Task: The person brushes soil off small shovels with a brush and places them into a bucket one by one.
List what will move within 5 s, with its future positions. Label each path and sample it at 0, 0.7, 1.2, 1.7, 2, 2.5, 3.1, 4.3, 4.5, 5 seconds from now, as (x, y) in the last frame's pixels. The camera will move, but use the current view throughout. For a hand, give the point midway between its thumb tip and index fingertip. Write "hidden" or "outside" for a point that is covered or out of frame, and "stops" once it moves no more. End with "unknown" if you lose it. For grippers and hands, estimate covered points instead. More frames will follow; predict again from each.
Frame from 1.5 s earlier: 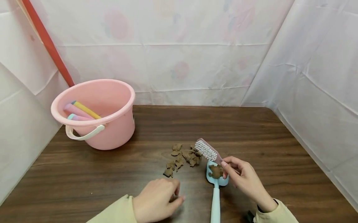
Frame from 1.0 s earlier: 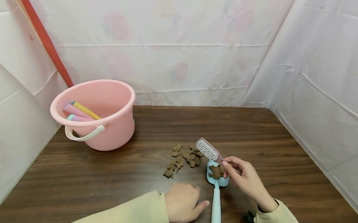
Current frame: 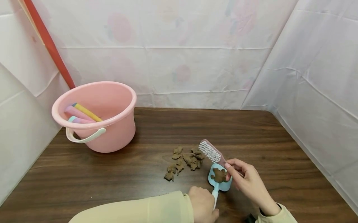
pink scrub brush with white bristles: (220, 160) (220, 160) (222, 160) (224, 157) (219, 159) (202, 168) (200, 169) (211, 153) (203, 164) (195, 172)
light blue toy shovel: (216, 190) (214, 188) (209, 183) (194, 175) (184, 171) (180, 174) (179, 176) stops
left hand: (208, 213) (204, 204) (200, 195) (185, 194) (175, 192) (171, 197) (171, 199) (169, 201) (171, 201) (172, 200)
right hand: (220, 167) (220, 168) (222, 168) (227, 165) (223, 168) (207, 174) (203, 174) (213, 162) (206, 171) (198, 178)

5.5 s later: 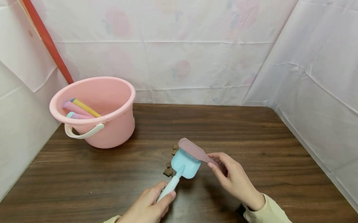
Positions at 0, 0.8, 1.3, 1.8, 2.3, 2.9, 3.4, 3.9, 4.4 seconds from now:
pink scrub brush with white bristles: (202, 155) (202, 156) (194, 168) (203, 154) (207, 152) (209, 155) (197, 173) (200, 171) hidden
right hand: (204, 162) (204, 164) (196, 174) (204, 161) (208, 157) (210, 165) (197, 179) (199, 177) unknown

